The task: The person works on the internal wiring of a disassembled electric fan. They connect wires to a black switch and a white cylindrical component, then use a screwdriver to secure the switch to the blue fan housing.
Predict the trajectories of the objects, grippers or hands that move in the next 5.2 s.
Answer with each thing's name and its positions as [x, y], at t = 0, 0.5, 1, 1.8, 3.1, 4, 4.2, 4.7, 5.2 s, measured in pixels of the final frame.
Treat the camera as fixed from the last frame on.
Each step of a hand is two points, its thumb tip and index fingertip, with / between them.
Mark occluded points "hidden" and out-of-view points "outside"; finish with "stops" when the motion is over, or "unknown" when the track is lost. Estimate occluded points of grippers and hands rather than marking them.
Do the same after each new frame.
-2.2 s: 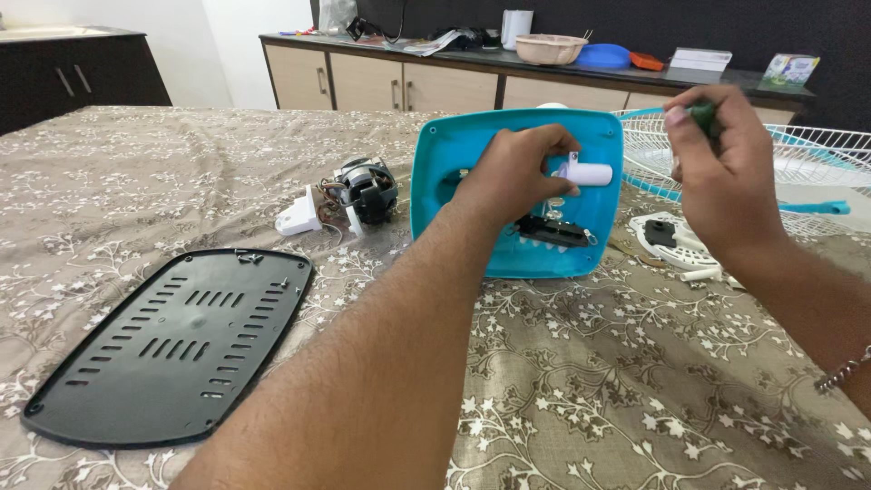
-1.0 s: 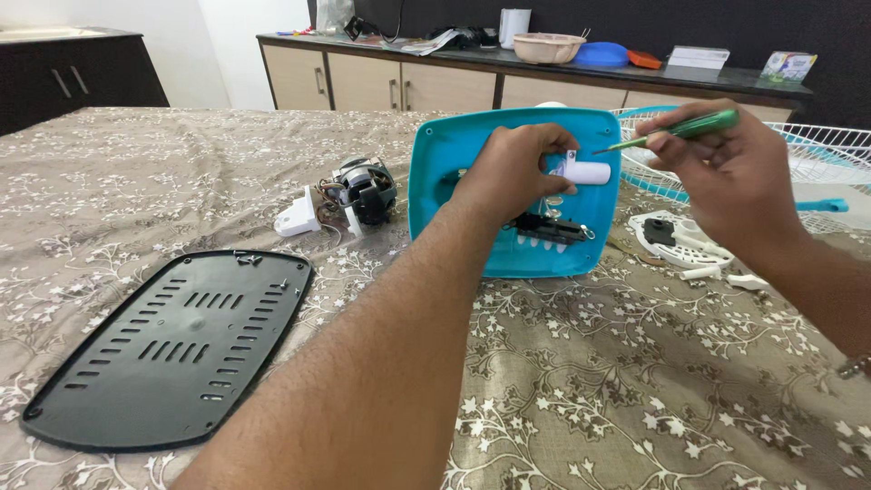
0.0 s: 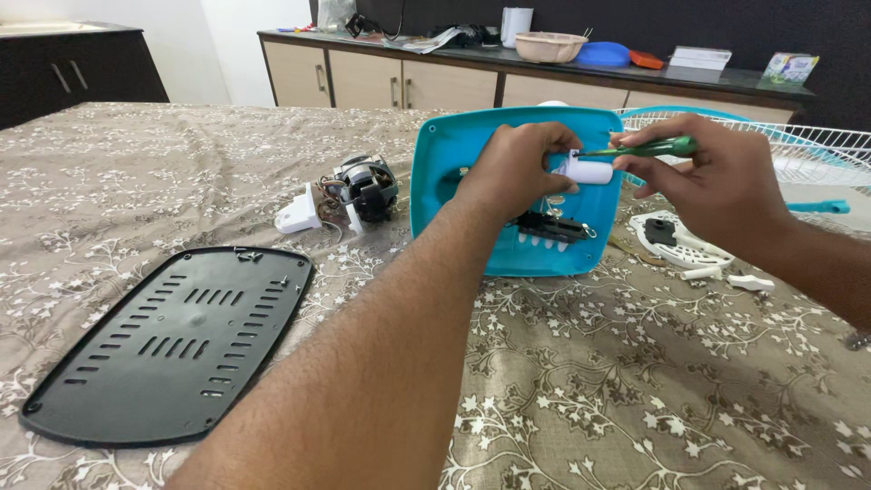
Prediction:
green-handled screwdriver: [642, 150] [635, 152] [642, 145] [635, 145] [628, 159] [623, 167] [619, 151] [654, 200] [613, 254]
white cylindrical capacitor: [588, 171] [588, 173] [588, 172] [588, 173] [589, 174] [582, 172] [590, 171] [596, 177] [618, 165]
black push-button switch: [553, 227] [553, 227] [553, 227] [553, 227] [553, 227] [553, 227] [553, 227] [549, 243] [569, 250]
left hand: [573, 196]/[575, 147] [573, 196]/[576, 145] [574, 194]/[577, 146] [573, 197]/[573, 148] [574, 197]/[573, 148] [575, 194]/[576, 145] [578, 194]/[576, 144] [583, 209]/[574, 158] [609, 195]/[588, 148]
right hand: [633, 166]/[632, 143] [624, 166]/[624, 145] [629, 159]/[631, 138] [618, 168]/[635, 131] [621, 179]/[615, 151] [603, 186]/[609, 163] [621, 176]/[628, 146] [605, 222]/[622, 218] [570, 285]/[589, 258]

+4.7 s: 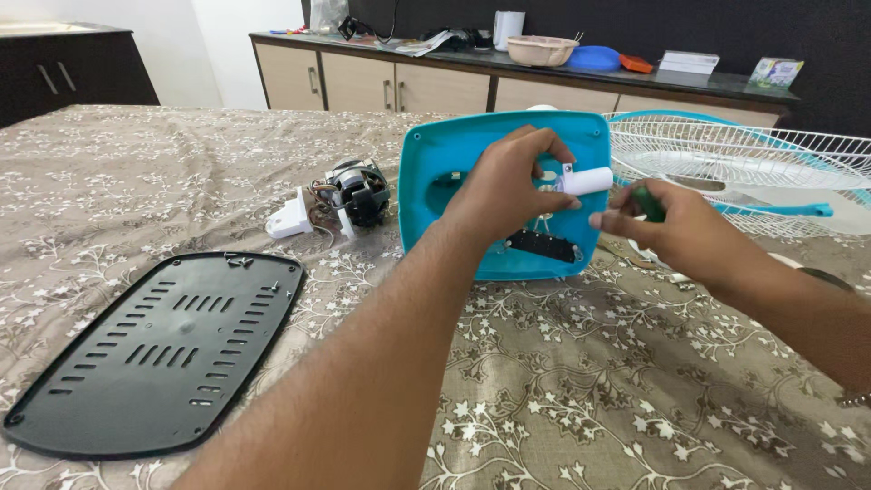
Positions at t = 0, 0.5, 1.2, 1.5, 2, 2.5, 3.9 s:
green-handled screwdriver: [645, 203] [606, 257] [615, 234] [612, 203] [622, 156] [601, 175] [575, 204]
white cylindrical capacitor: [588, 181] [608, 169] [528, 169] [524, 176] [501, 232] [474, 226] [470, 204]
black push-button switch: [542, 246] [563, 253] [559, 246] [571, 237] [572, 186] [556, 207] [543, 206]
left hand: [575, 213]/[566, 163] [600, 198]/[579, 153] [553, 182]/[516, 185] [529, 189]/[514, 191] [523, 245]/[507, 212] [498, 232]/[479, 211] [495, 217]/[482, 194]
right hand: [597, 225]/[614, 221] [564, 288]/[582, 261] [587, 224]/[575, 236] [600, 217]/[586, 215] [594, 162]/[587, 157] [574, 182]/[573, 175] [547, 220]/[562, 174]

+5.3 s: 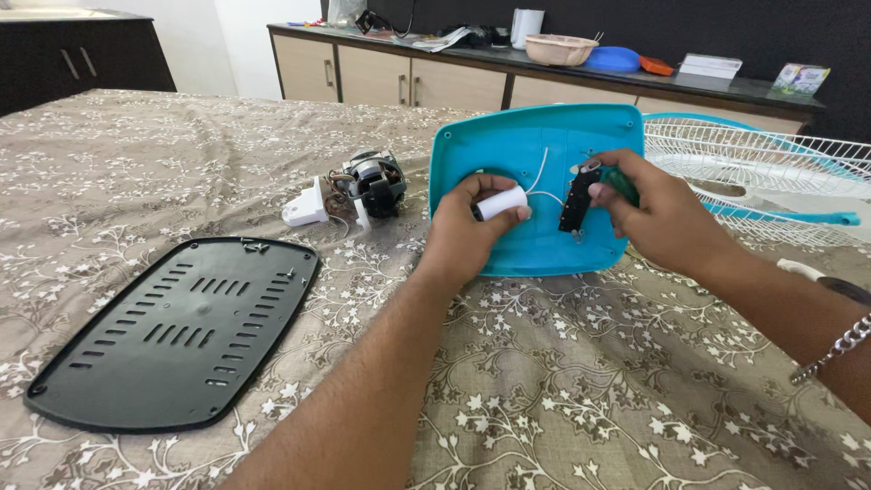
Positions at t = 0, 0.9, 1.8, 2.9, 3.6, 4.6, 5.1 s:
green-handled screwdriver: [615, 182] [632, 196] [612, 238] [574, 238] [616, 230] [592, 236] [611, 230]
white cylindrical capacitor: [501, 204] [498, 205] [511, 204] [517, 225] [508, 213] stops
left hand: [528, 213]/[514, 191] [524, 217]/[511, 194] [533, 211]/[514, 189] [543, 240]/[528, 202] [532, 222]/[512, 193] [536, 223]/[517, 199] [530, 217]/[512, 197]
right hand: [590, 190]/[588, 168] [588, 206]/[609, 166] [573, 248]/[575, 241] [552, 243]/[547, 231] [650, 201]/[612, 223] [596, 222]/[574, 231] [609, 211]/[585, 236]

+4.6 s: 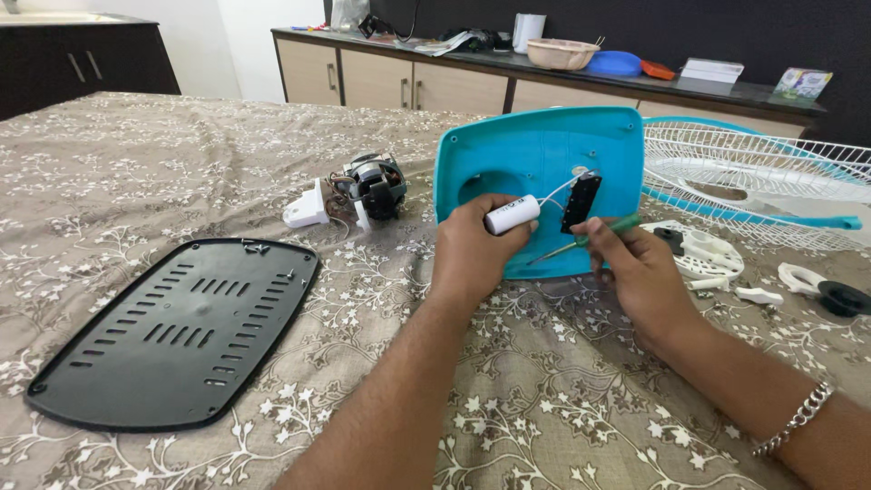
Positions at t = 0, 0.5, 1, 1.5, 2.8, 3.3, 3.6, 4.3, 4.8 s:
green-handled screwdriver: [591, 240] [610, 234] [636, 226] [627, 199] [636, 192] [591, 208] [579, 215] [577, 223] [559, 245]
white cylindrical capacitor: [513, 214] [509, 210] [504, 204] [514, 199] [521, 196] [524, 195] [540, 202] [537, 213] [524, 249]
black push-button switch: [580, 203] [580, 203] [580, 203] [578, 200] [588, 192] [589, 177] [590, 184] stops
left hand: [534, 226]/[516, 203] [529, 220]/[510, 201] [525, 207]/[505, 188] [536, 204]/[518, 187] [543, 201]/[522, 185] [535, 194]/[508, 176] [547, 211]/[528, 192] [476, 303]/[444, 291] [479, 294]/[456, 288]
right hand: [595, 225]/[573, 235] [607, 215]/[583, 240] [585, 232]/[612, 238] [581, 218]/[611, 216] [600, 198]/[620, 213] [563, 219]/[582, 199] [552, 227]/[556, 186] [551, 236]/[548, 202] [537, 258]/[532, 221]

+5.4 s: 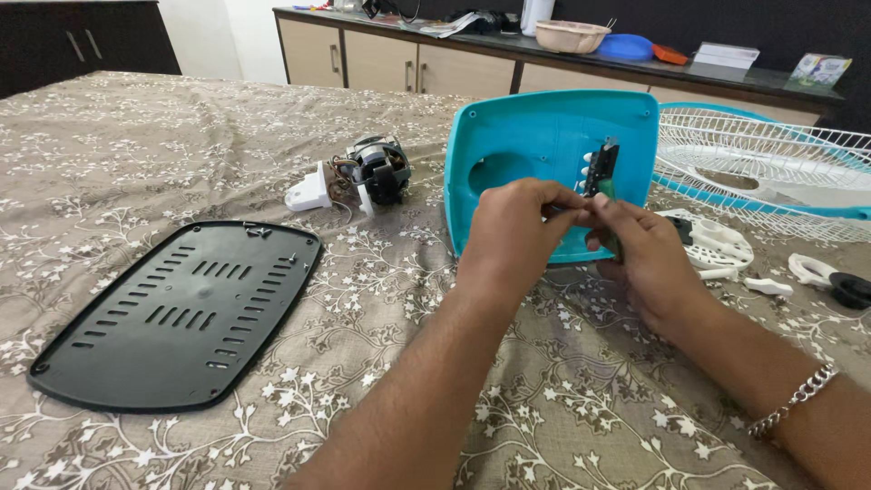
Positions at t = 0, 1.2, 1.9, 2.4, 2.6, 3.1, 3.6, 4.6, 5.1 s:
green-handled screwdriver: [608, 204] [642, 204] [628, 212] [633, 201] [627, 205] [625, 206] [618, 211] [604, 215] [602, 212]
white cylindrical capacitor: hidden [545, 221] [529, 169] [531, 171] [530, 179] [553, 194] [553, 200] [550, 205] [556, 207]
left hand: [580, 213]/[581, 199] [540, 240]/[514, 208] [539, 179]/[520, 149] [538, 181]/[521, 160] [541, 188]/[520, 166] [564, 206]/[541, 188] [571, 208]/[541, 195] [578, 219]/[561, 183] [575, 217]/[566, 189]
right hand: [604, 205]/[584, 219] [600, 223]/[614, 221] [601, 224]/[588, 216] [598, 213]/[591, 206] [595, 217]/[586, 208] [589, 216]/[582, 212] [584, 222]/[575, 217] stops

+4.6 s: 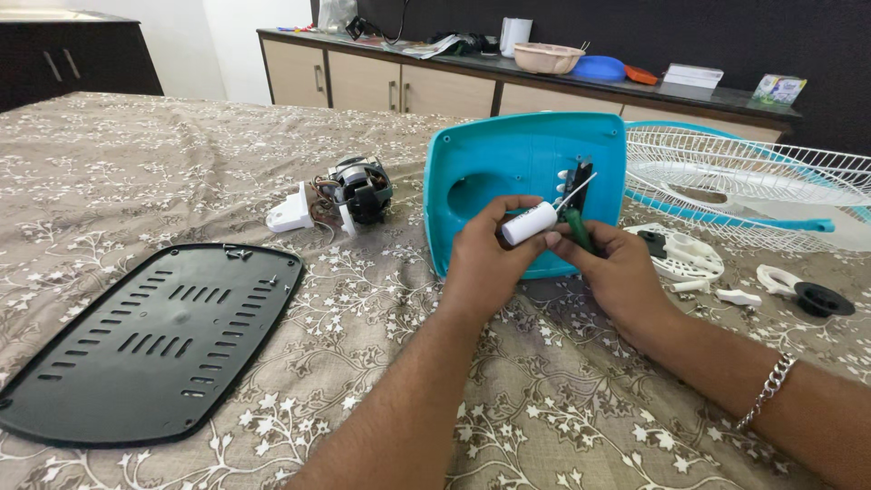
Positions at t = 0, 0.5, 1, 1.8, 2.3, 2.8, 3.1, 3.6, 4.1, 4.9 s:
green-handled screwdriver: [580, 231] [578, 229] [578, 230] [591, 237] [603, 238] [592, 244] [566, 238] [585, 229] [568, 226] [565, 224]
white cylindrical capacitor: [528, 223] [533, 225] [526, 227] [509, 216] [498, 215] [499, 218] [500, 219] [516, 223] [500, 222] [503, 218]
left hand: [555, 236]/[538, 201] [552, 235]/[542, 207] [554, 238]/[537, 209] [528, 224]/[521, 196] [515, 222]/[499, 199] [519, 224]/[500, 205] [519, 223]/[499, 203] [480, 201]/[461, 179] [510, 240]/[480, 210] [507, 236]/[488, 211]
right hand: [554, 241]/[550, 237] [558, 240]/[551, 239] [556, 245]/[549, 242] [579, 229]/[568, 237] [597, 213]/[563, 219] [565, 235]/[541, 220] [529, 232]/[520, 225] [546, 220]/[536, 224] [533, 228]/[527, 227] [530, 231]/[525, 230]

